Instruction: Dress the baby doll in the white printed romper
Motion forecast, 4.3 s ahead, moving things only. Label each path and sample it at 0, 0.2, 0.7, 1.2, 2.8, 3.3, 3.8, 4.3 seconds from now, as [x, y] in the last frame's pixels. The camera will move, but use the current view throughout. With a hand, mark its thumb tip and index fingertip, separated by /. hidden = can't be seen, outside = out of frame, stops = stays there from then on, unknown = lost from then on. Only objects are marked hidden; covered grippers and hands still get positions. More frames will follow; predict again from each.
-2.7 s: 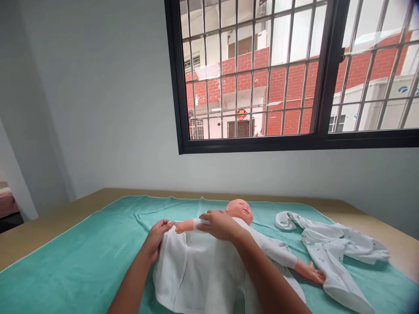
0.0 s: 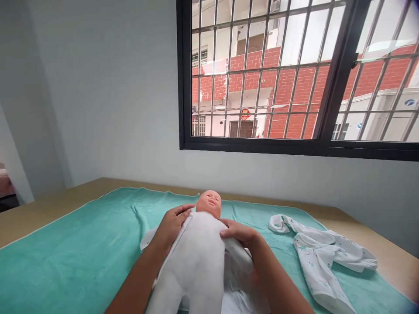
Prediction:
baby doll: [200, 247] [204, 250] [209, 247] [202, 255] [198, 246] [196, 244] [196, 249] [200, 258]
white printed romper top: [180, 237] [186, 235] [174, 222] [164, 236] hidden [177, 247] [179, 249] [220, 266]
left hand: [193, 211]/[194, 206] [197, 210]/[201, 204] [207, 218]/[212, 209] [205, 230]/[211, 225] unknown
right hand: [221, 236]/[210, 229] [222, 240]/[215, 237] [224, 233]/[213, 222] [216, 234]/[209, 231] [216, 227]/[211, 222] [209, 225]/[205, 220] [207, 226]/[204, 225] [248, 246]/[243, 246]

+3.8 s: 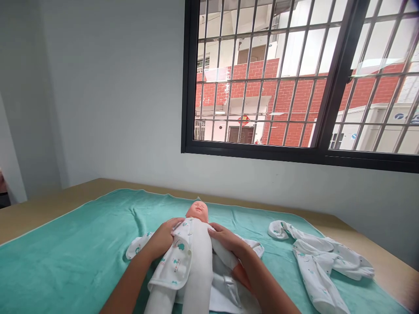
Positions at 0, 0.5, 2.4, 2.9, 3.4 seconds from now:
baby doll: [196, 253] [202, 263] [192, 239] [194, 249] [197, 261]
white printed romper top: [180, 253] [220, 271] [244, 279] [230, 248] [213, 247]
left hand: [179, 236]/[188, 221] [210, 245]/[220, 239] [232, 249]/[230, 249] unknown
right hand: [208, 230]/[204, 229] [248, 251]/[243, 252] [259, 233]/[257, 240] [234, 266]/[230, 249] [214, 308]/[204, 297]

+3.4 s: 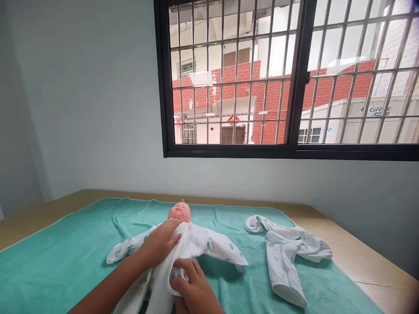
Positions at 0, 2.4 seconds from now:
baby doll: [167, 260] [185, 241]
white printed romper top: [183, 244] [187, 232]
left hand: [175, 232]/[180, 224] [170, 267]/[173, 248]
right hand: [180, 301]/[170, 292] [202, 240]/[205, 233]

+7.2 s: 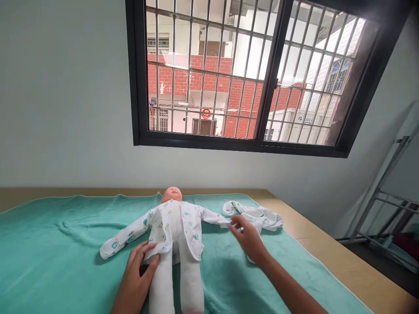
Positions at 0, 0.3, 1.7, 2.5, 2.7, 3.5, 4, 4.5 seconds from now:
white printed baby pants: [257, 220] [255, 225] [179, 279] [174, 290] [171, 312] outside outside outside
left hand: [156, 253]/[156, 247] [150, 253]/[149, 255] [168, 254]/[171, 251] [148, 254]/[154, 251] [130, 253]/[131, 239] [149, 278]/[156, 280] [134, 262]/[145, 275] unknown
right hand: [231, 228]/[229, 225] [263, 225]/[266, 220] [198, 294]/[207, 311] outside unknown

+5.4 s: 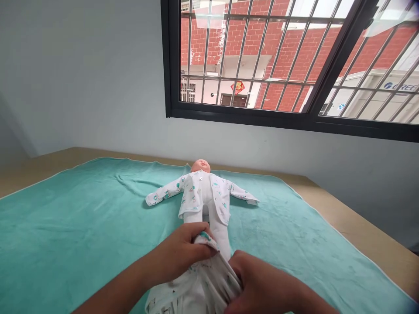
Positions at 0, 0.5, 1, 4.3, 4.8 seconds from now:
white printed baby pants: [200, 288] [232, 270] [234, 268] hidden hidden
left hand: [215, 244]/[210, 245] [232, 283]/[224, 281] [237, 304]/[231, 285] unknown
right hand: outside/[232, 301] [236, 247]/[237, 265] [234, 246]/[223, 257] unknown

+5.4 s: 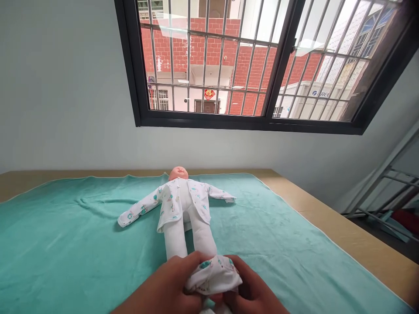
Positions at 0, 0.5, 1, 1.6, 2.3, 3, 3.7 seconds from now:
white printed baby pants: [213, 277] [217, 269] [212, 259] [207, 259] [187, 265] [201, 267] [200, 265]
left hand: [209, 301]/[221, 271] [214, 282]/[220, 267] [202, 270]/[203, 266] [202, 274]/[199, 266] [188, 263]/[192, 252] [189, 277]/[195, 259] [197, 298]/[198, 275]
right hand: [220, 294]/[214, 272] [215, 291]/[210, 258] [227, 261]/[220, 247] [228, 261]/[224, 256] [210, 235]/[213, 233] [220, 225]/[214, 219] [198, 246]/[202, 242]

